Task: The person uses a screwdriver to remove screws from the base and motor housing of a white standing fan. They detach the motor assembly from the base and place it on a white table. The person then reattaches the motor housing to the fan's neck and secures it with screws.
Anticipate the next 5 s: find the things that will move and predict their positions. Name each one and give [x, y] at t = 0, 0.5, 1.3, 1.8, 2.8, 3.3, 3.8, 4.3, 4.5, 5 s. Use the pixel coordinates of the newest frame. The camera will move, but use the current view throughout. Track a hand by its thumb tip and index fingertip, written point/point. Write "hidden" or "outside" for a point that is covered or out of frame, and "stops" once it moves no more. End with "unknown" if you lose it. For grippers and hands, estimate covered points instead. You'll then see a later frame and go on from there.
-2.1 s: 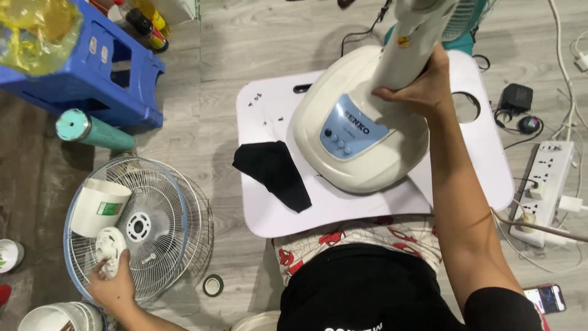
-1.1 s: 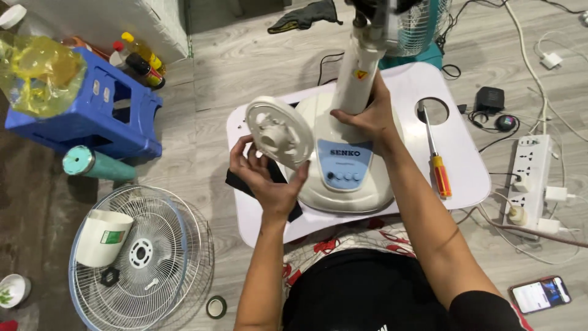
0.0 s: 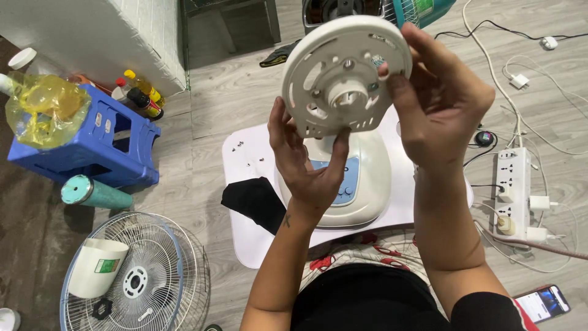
white Senko fan body: [326, 147] [326, 147] [326, 147] [329, 144] [329, 144] [353, 173] stops
round white motor cover plate: [346, 81] [344, 43] [348, 50] stops
red and yellow screwdriver: hidden hidden hidden [410, 163] [391, 143] [392, 147] [369, 196] [356, 206] [357, 205] [374, 203]
small dark screw: [248, 164] [248, 164] [248, 164] [248, 164] [248, 164] [266, 163] [287, 162] [315, 161] [317, 162] [336, 137]
left hand: [344, 134]/[282, 100] [317, 87]/[283, 53] [288, 105]/[259, 76] [326, 212]/[312, 168] [348, 213]/[308, 175] [251, 174]/[247, 162] [282, 160]/[284, 156] [308, 159]/[313, 154] [307, 154]/[312, 153] [331, 143]/[343, 133]
right hand: [390, 75]/[413, 32] [382, 29]/outside [392, 67]/[430, 21] [411, 178]/[415, 154] [394, 145]/[394, 127] [390, 151]/[393, 133] [364, 206]/[360, 187] [358, 221]/[349, 203] [360, 219]/[351, 200] [385, 237]/[367, 197]

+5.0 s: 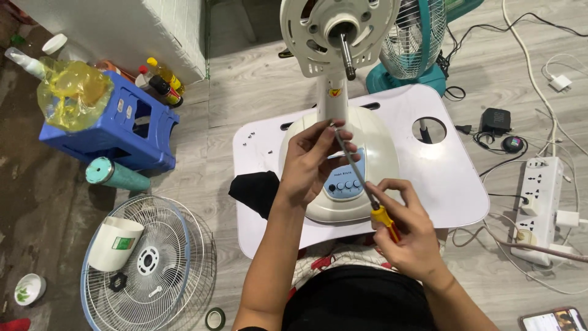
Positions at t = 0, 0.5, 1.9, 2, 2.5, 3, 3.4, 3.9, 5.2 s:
red and yellow screwdriver: [369, 195] [373, 160] [372, 152] [370, 151] [363, 157] stops
left hand: [329, 131]/[343, 122] [353, 89]/[365, 64] [345, 73]/[362, 61] [345, 77]/[360, 59] [338, 81]/[352, 66] [342, 86]/[359, 55] [342, 83]/[359, 61] [342, 83]/[355, 73] [340, 86]/[356, 70]
right hand: [378, 230]/[364, 188] [381, 210]/[374, 160] [358, 224]/[351, 235] [357, 224]/[352, 235] [344, 225]/[342, 235] [351, 230]/[350, 224] [355, 230]/[350, 229] [356, 230]/[353, 230] [360, 227]/[364, 221]

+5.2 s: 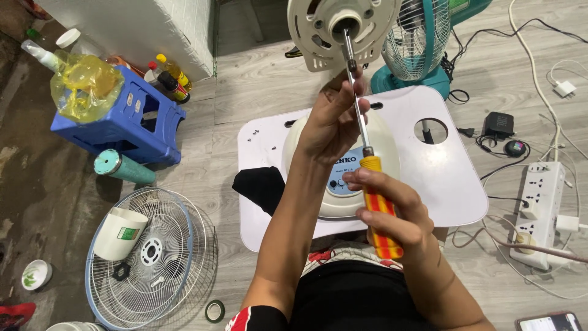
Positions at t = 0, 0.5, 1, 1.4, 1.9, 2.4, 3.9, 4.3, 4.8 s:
round white motor cover plate: [344, 20] [344, 20] [344, 20] [344, 20] [344, 20] [344, 20] [363, 4] [353, 8] [353, 8]
red and yellow screwdriver: [367, 150] [365, 150] [364, 148] [363, 159] [374, 175] [379, 191] [374, 156] [384, 158] [409, 207]
small dark screw: [249, 140] [249, 140] [249, 140] [249, 140] hidden hidden hidden hidden [305, 93]
left hand: [345, 85]/[360, 69] [346, 85]/[358, 76] [345, 87]/[368, 54] [343, 102]/[355, 82] [243, 138]/[248, 130] [253, 147]/[249, 142] outside outside [312, 105]/[298, 88]
right hand: [360, 220]/[363, 213] [361, 227]/[354, 209] [348, 214]/[356, 207] [349, 226]/[360, 223] [364, 236]/[369, 240] [363, 252]/[362, 246] [353, 214]/[367, 208] [370, 219]/[394, 218] [422, 273]/[469, 266]

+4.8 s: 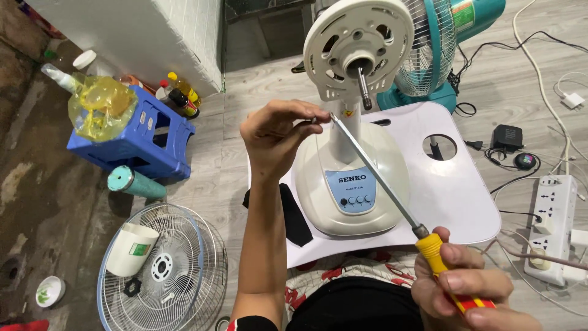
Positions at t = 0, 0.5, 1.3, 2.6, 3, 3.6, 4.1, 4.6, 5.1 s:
red and yellow screwdriver: [419, 230] [419, 241] [399, 183] [411, 159] [417, 160] [407, 160] [410, 161] [396, 158] [390, 162]
small dark screw: [314, 119] [316, 127] [361, 52] hidden [368, 34] [361, 30] [360, 35] [360, 34] [353, 31]
left hand: [321, 130]/[308, 116] [319, 134]/[310, 119] [338, 69]/[370, 41] [380, 82]/[389, 73] [416, 157]/[424, 144] [409, 150]/[418, 133] [414, 144]/[420, 136] [408, 133]/[415, 119] [417, 133]/[425, 118]
right hand: [434, 296]/[481, 291] [437, 295]/[483, 313] [383, 258]/[412, 277] [418, 269]/[487, 267] [423, 268]/[484, 269] [414, 234]/[452, 302] [404, 245]/[443, 303] [433, 297]/[447, 262] [387, 256]/[414, 304]

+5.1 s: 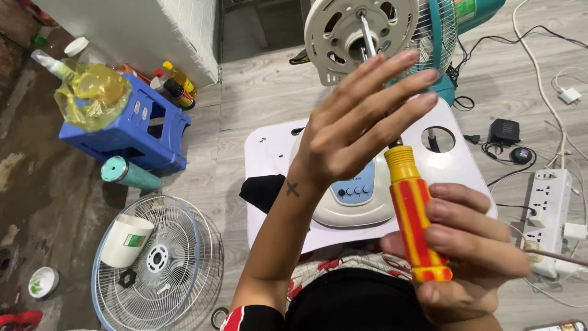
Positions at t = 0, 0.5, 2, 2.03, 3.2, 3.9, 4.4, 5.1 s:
round white motor cover plate: [361, 35] [361, 35] [361, 35] [361, 35] [373, 35] [369, 34] stops
red and yellow screwdriver: [396, 147] [392, 139] [405, 130] [406, 130] [401, 136] [396, 139] [393, 134] [414, 132]
left hand: [423, 120]/[433, 103] [408, 87]/[424, 86] [352, 73]/[386, 39] [347, 68]/[376, 24] [355, 20]/outside stops
right hand: [391, 242]/[419, 286] [387, 236]/[420, 264] [417, 272]/[425, 221] [408, 258]/[431, 225] [385, 235]/[414, 270] [386, 261]/[444, 239] [378, 224]/[403, 261] [401, 221]/[443, 259]

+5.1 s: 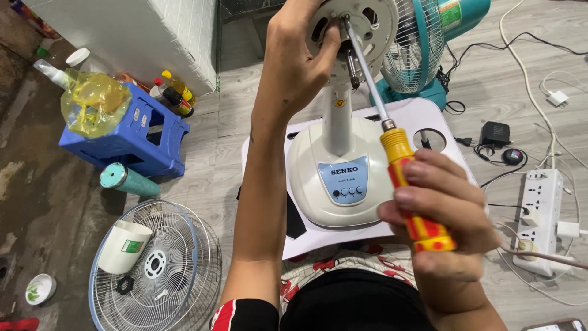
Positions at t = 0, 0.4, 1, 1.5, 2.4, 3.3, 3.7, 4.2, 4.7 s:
red and yellow screwdriver: [390, 128] [385, 129] [380, 132] [399, 127] [479, 118] [359, 176] [366, 170] [370, 165] [377, 170]
small dark screw: hidden hidden hidden hidden hidden [250, 148] [298, 162] [305, 159] [301, 146]
left hand: [333, 28]/outside [331, 31]/outside [334, 29]/outside [333, 35]/outside [317, 59]/[311, 11] [253, 147]/[253, 147] [298, 163]/[296, 155] [302, 161]/[303, 156] [298, 148]/[302, 142]
right hand: [382, 215]/[419, 247] [379, 210]/[387, 249] [366, 214]/[374, 252] [397, 195]/[435, 241] [530, 182]/[555, 163] [393, 173]/[399, 161] [402, 170]/[416, 161] [402, 168]/[418, 162] [403, 190]/[431, 181]

